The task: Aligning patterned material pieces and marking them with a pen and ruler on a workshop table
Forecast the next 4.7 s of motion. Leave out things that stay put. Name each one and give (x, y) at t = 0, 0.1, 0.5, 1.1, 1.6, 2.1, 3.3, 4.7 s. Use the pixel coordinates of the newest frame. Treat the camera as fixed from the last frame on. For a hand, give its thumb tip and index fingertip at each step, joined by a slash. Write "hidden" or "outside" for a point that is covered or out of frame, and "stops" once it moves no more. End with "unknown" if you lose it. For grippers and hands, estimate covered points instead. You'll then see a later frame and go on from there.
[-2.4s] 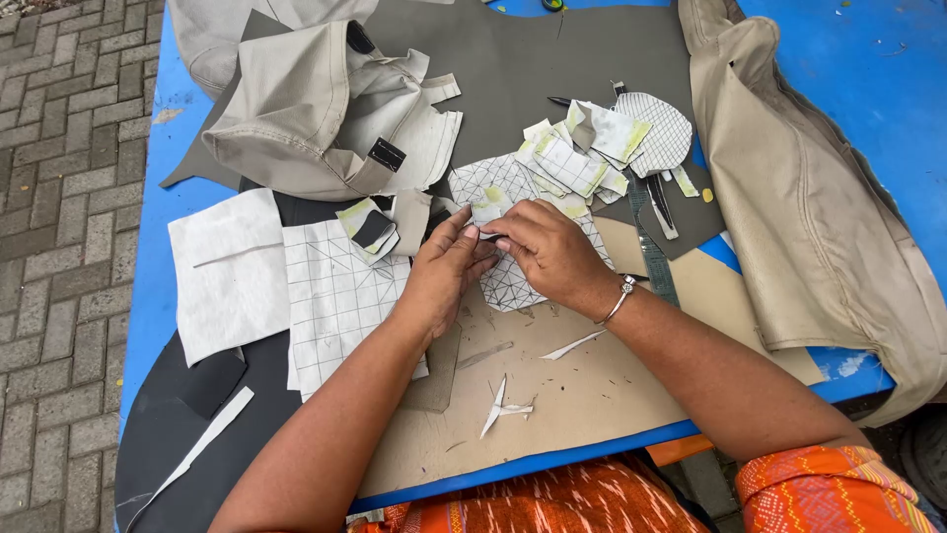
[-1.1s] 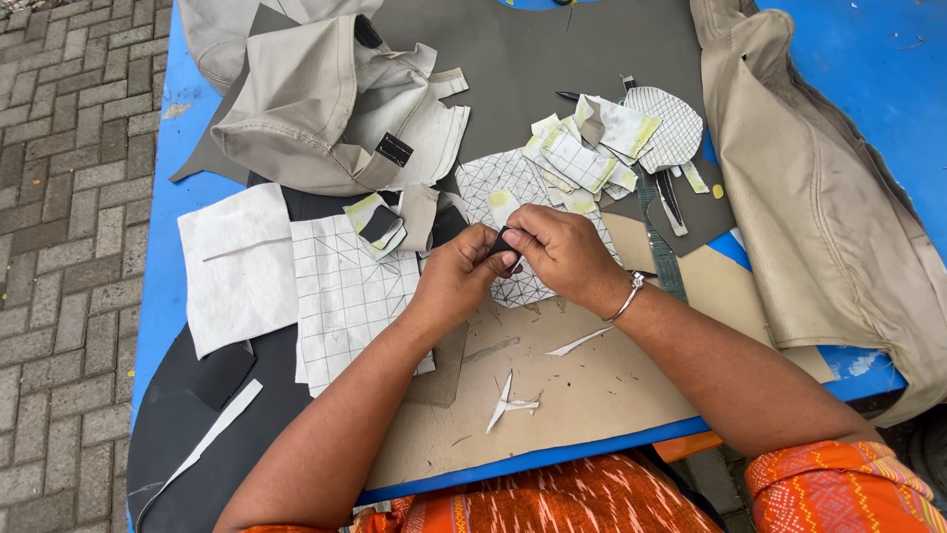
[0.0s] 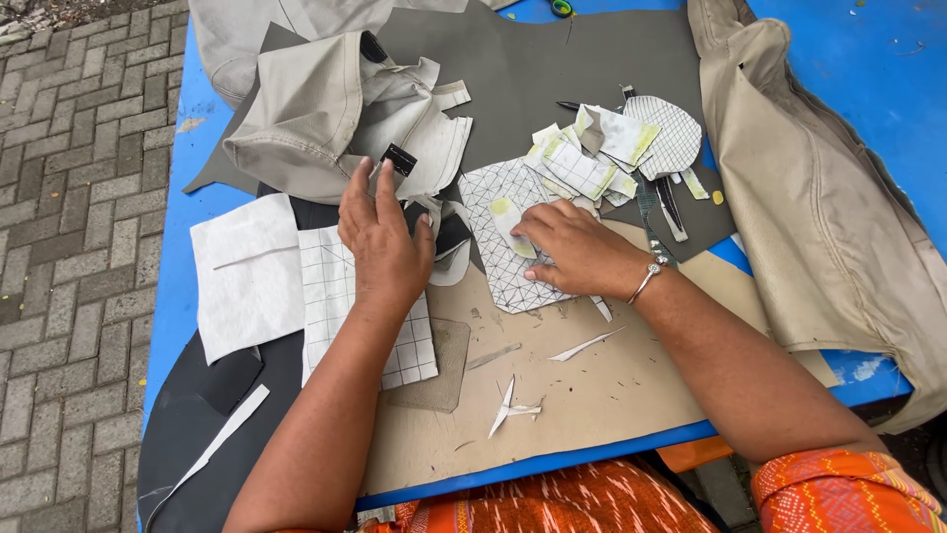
small gray leather tab with white backing: (511, 225) (499, 223) (500, 237) (506, 260) (502, 251) (399, 206) hidden hidden
small black leather tab with white backing: (577, 167) (577, 167) (577, 167) (577, 167) (577, 167) (573, 168) (506, 241) (503, 250)
left hand: (421, 221)/(388, 166) (465, 234)/(462, 206) (501, 251)/(471, 208) (504, 257)/(504, 247) (508, 260)/(507, 263) (403, 216)/(375, 169) (485, 228)/(508, 227) (500, 243)/(500, 250)
right hand: (526, 271)/(517, 234) (530, 242)/(525, 239) (514, 238)/(503, 217) (513, 243)/(513, 235) (508, 246)/(520, 252) (586, 199)/(586, 163) (510, 236)/(510, 220) (517, 238)/(518, 247)

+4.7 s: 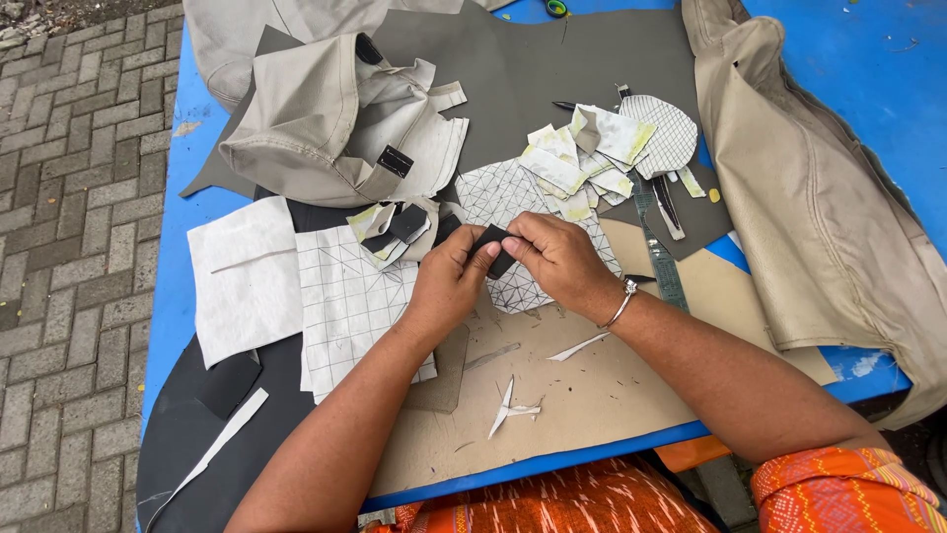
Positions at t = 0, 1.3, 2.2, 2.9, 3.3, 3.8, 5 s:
small black leather tab with white backing: (496, 250) hidden (374, 214) stops
narrow black leather strip with white backing: (553, 160) (554, 159) (490, 213) (480, 220) (480, 220) (495, 230) (505, 249)
wide black leather piece with white backing: hidden hidden hidden (512, 225) (592, 172) stops
left hand: (493, 243)/(494, 250) (390, 221)/(402, 180) (485, 227)/(499, 215) (465, 212)/(473, 213) (472, 212)/(476, 203) (476, 222)/(493, 221) (507, 251)/(505, 255)
right hand: (511, 238)/(511, 247) (566, 197)/(561, 162) (493, 241)/(502, 213) (520, 222)/(513, 210) (532, 230)/(507, 185) (506, 226)/(512, 221) (512, 229)/(510, 234)

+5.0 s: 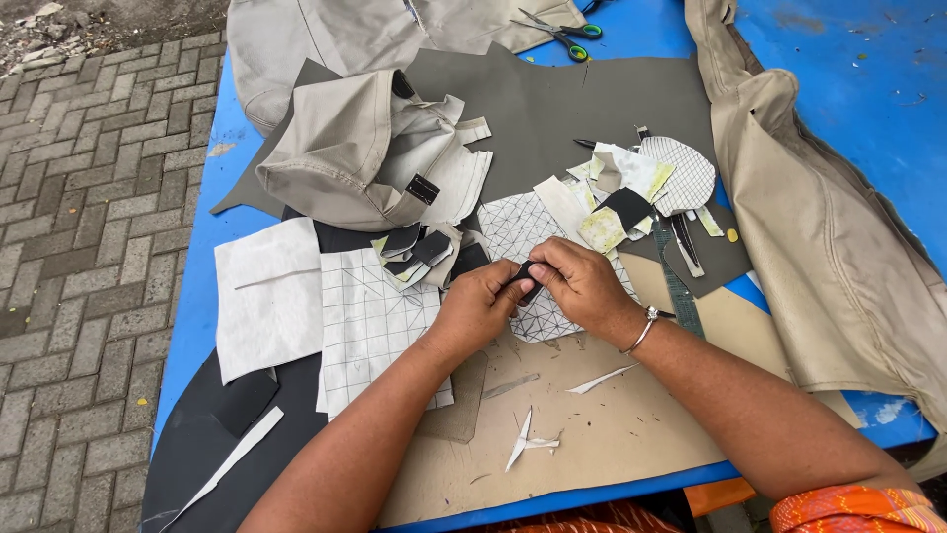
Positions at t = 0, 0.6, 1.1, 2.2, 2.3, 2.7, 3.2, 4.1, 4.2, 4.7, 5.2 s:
narrow black leather strip with white backing: (525, 281) (529, 274) (482, 243) (432, 250) stops
long gray leather strip with white backing: (559, 204) (559, 204) (560, 206) (504, 262) (488, 241) (492, 260) (520, 259) (526, 270) (527, 271) (523, 287) (527, 293)
left hand: (527, 283)/(525, 287) (536, 289)/(534, 274) (485, 245)/(491, 232) (485, 250)/(496, 244) (484, 248)/(496, 245) (483, 244)/(497, 240) (492, 254)/(502, 236) (505, 266)/(512, 248) (501, 262)/(513, 249) (516, 266)/(518, 265) (522, 276)/(521, 277)
right hand: (534, 261)/(531, 266) (540, 253)/(537, 256) (569, 225)/(571, 214) (516, 303)/(512, 271) (530, 281)/(515, 270) (547, 270)/(525, 239) (528, 275)/(526, 275) (542, 256)/(547, 268) (542, 253)/(549, 267) (539, 260)/(545, 253) (538, 262)/(542, 270)

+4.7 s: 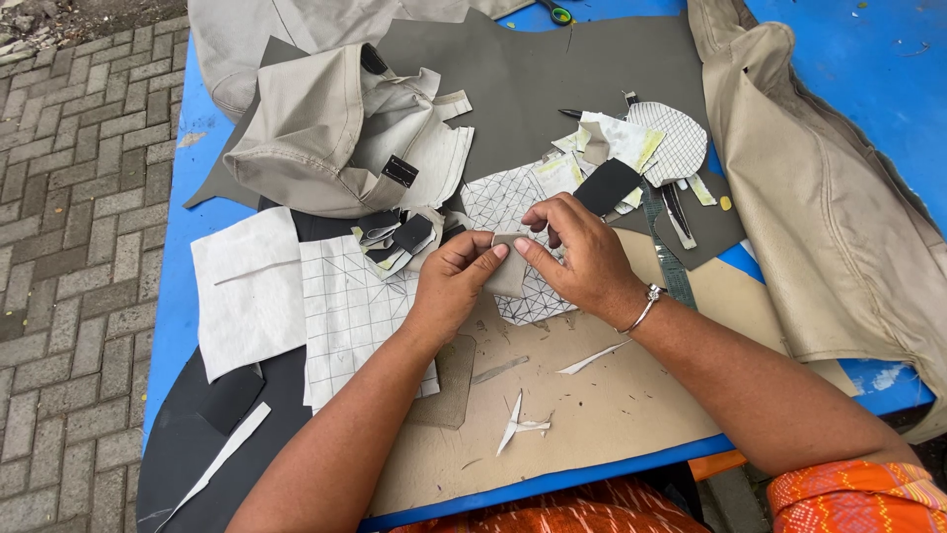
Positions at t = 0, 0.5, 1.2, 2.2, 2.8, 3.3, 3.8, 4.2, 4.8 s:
long gray leather strip with white backing: (506, 266) (511, 272) (522, 254) (513, 242) (387, 191) (399, 231) stops
wide black leather piece with white backing: (607, 188) (607, 188) (607, 188) (607, 188) (594, 190) (573, 186) (467, 219) (497, 230) (509, 239)
left hand: (501, 244)/(504, 243) (507, 254)/(507, 256) (523, 268)/(515, 281) (514, 264)/(507, 269) (388, 215)/(402, 205) (495, 263)/(510, 247) (475, 219)/(468, 208) (484, 237)/(493, 225) (500, 247)/(506, 240)
right hand: (522, 237)/(529, 229) (522, 239)/(527, 248) (520, 237)/(524, 241) (535, 230)/(535, 241) (577, 229)/(589, 188) (588, 200)/(581, 189) (529, 244)/(517, 227) (516, 244)/(510, 237) (515, 239)/(516, 218)

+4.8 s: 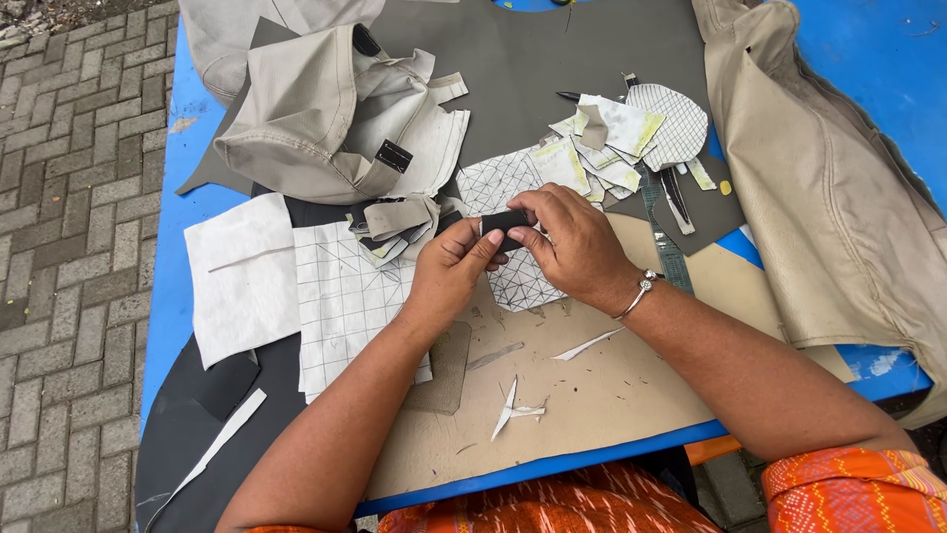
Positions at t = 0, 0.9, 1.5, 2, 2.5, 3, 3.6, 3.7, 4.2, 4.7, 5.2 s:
wide black leather piece with white backing: (505, 225) (509, 242) (487, 204) (490, 230) (427, 195) (391, 201) stops
black leather piece with yellow-edged white backing: (559, 166) (559, 166) (559, 166) (559, 166) (553, 152) (556, 163) (543, 180) (542, 185) (545, 180) (464, 220) (488, 221)
left hand: (496, 234)/(503, 226) (510, 248)/(503, 247) (488, 212)/(485, 214) (493, 235)/(488, 240) (417, 208)/(422, 176) (460, 239)/(481, 215) (489, 234)/(499, 221) (489, 233)/(498, 221) (491, 234)/(501, 224) (452, 223)/(464, 217) (462, 228)/(478, 212)
right hand: (511, 225)/(512, 204) (517, 227)/(521, 234) (503, 203)/(498, 188) (500, 211)/(498, 221) (526, 184)/(533, 176) (569, 193)/(570, 191) (552, 204)/(549, 206) (548, 205)/(545, 208) (543, 209)/(546, 205) (473, 264)/(472, 237) (499, 215)/(499, 200)

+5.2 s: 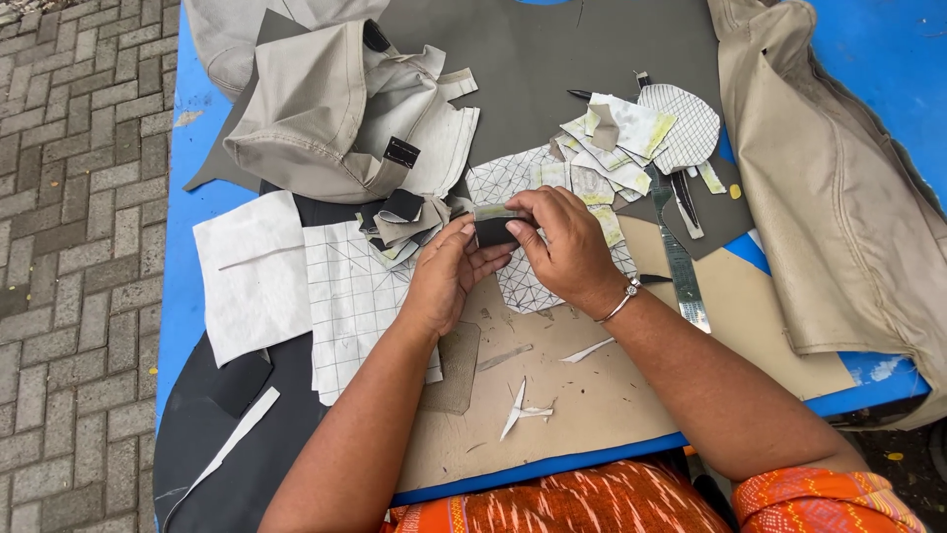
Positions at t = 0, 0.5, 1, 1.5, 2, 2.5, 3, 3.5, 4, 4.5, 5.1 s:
black leather piece with yellow-edged white backing: (499, 227) (499, 233) (498, 239) (503, 245) (501, 246) (494, 228) (502, 232) (500, 236) (411, 207) (393, 210) (393, 210)
black leather tab with grid-marked backing: (549, 176) (549, 176) (549, 176) (549, 176) (549, 176) (549, 176) (549, 176) (549, 176) (551, 194) (500, 234) (510, 229)
left hand: (471, 230)/(487, 213) (492, 233)/(502, 227) (486, 231)/(486, 228) (492, 230)/(493, 230) (485, 227)/(487, 238) (459, 220)/(491, 227) (497, 236)/(481, 206) (496, 233)/(492, 236) (430, 231)/(448, 194) (482, 218)/(485, 212) (498, 234)/(496, 219)
right hand: (510, 220)/(509, 206) (510, 218)/(514, 210) (509, 223)/(512, 229) (508, 224)/(510, 237) (505, 225)/(507, 240) (512, 220)/(513, 227) (515, 216)/(514, 204) (512, 222)/(510, 222) (552, 232)/(562, 183) (510, 238)/(521, 236) (513, 214)/(518, 202)

